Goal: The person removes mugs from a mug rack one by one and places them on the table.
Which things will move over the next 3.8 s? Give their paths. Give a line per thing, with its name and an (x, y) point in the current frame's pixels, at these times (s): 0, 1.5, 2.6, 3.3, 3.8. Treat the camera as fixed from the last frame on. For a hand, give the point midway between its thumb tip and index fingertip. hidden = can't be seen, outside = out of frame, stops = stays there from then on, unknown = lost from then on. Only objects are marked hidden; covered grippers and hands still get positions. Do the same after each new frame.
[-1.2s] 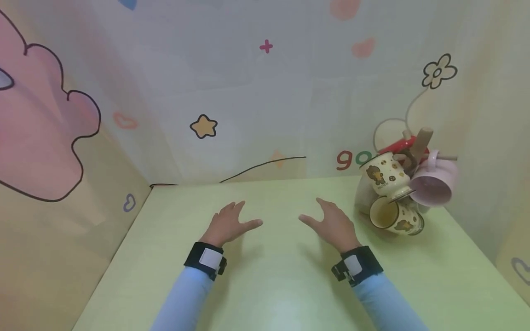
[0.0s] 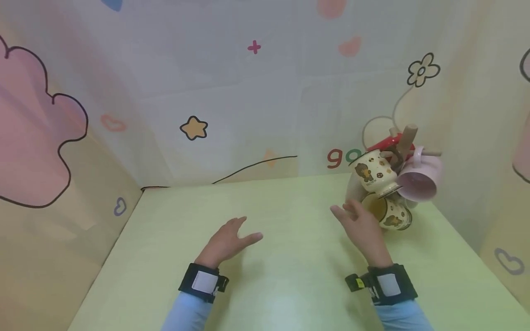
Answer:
right hand: (340, 200) (360, 190) (368, 191) (368, 187) (363, 175)

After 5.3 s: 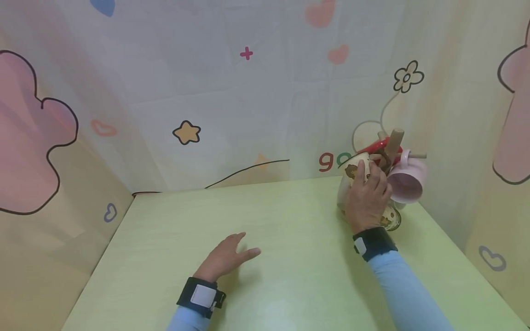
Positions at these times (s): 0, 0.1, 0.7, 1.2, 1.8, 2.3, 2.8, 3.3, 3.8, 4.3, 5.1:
cream mug with bear pattern: (360, 173) (360, 173) (355, 171) (336, 171) (296, 201) (278, 227) (274, 239) (264, 232) (247, 221) (221, 210) (171, 204)
right hand: (356, 171) (354, 172) (348, 173) (336, 171) (304, 193) (286, 214) (281, 225) (289, 211) (296, 214) (302, 232) (305, 237)

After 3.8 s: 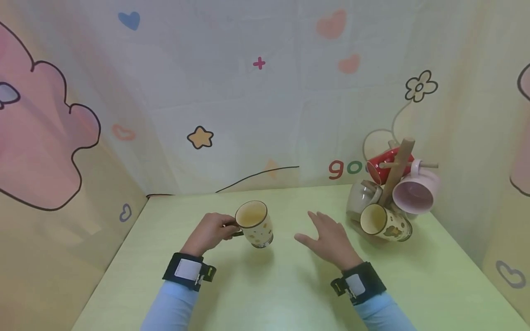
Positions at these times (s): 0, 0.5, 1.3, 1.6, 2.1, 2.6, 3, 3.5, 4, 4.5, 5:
cream mug with bear pattern: (255, 224) (230, 213) (183, 206) (173, 208) (170, 213) stops
left hand: (246, 225) (224, 215) (183, 210) (174, 213) (172, 218) (172, 220) (172, 220) (173, 232) (201, 227) (236, 218) (251, 216)
right hand: (304, 220) (310, 238) (313, 243) (313, 244) (313, 246) (313, 247) (313, 247) (312, 246) (314, 245) (330, 228) (360, 199)

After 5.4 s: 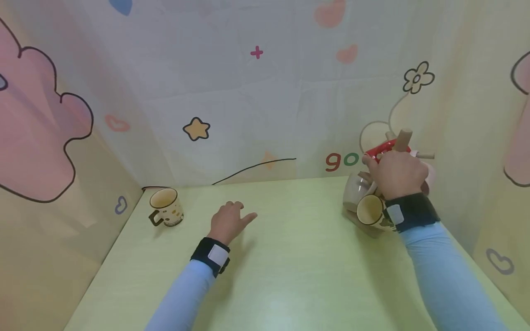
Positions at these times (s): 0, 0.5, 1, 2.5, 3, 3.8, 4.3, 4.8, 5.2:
red mug with white interior: (381, 154) (381, 154) (381, 154) hidden (370, 159) (366, 159) (365, 161) (361, 165) (362, 167)
left hand: (254, 209) (255, 210) (256, 210) (261, 211) (263, 213) (265, 224) stops

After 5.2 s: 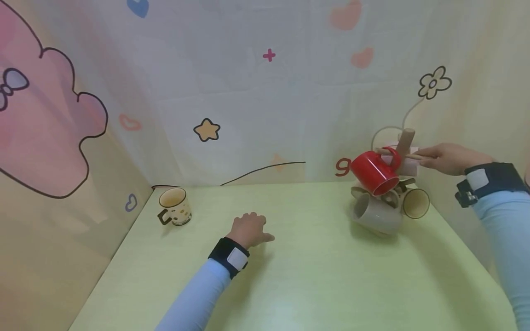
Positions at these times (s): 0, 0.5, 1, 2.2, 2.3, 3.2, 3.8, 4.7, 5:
red mug with white interior: (374, 173) (374, 174) (374, 174) (374, 174) (374, 174) (376, 176) (384, 178) (391, 176) (392, 177)
right hand: (412, 160) (412, 159) (393, 152) (379, 164) (379, 164) (382, 169) (389, 172) (395, 163) (395, 163)

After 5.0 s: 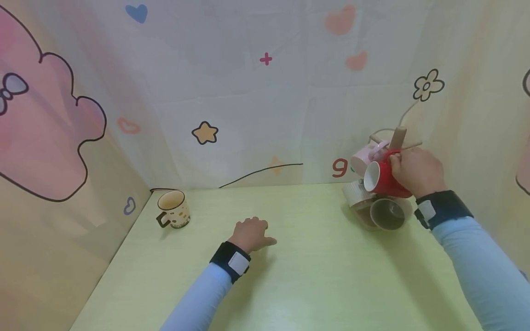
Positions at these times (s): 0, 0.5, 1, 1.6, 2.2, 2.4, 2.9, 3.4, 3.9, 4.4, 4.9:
red mug with white interior: (388, 177) (388, 177) (387, 178) (388, 179) (388, 179) (390, 179) (391, 180) (371, 180) (350, 192) (333, 206) (314, 227)
right hand: (391, 164) (389, 175) (379, 189) (379, 182) (381, 179) (383, 179) (385, 179) (368, 182) (349, 195) (332, 206) (314, 220)

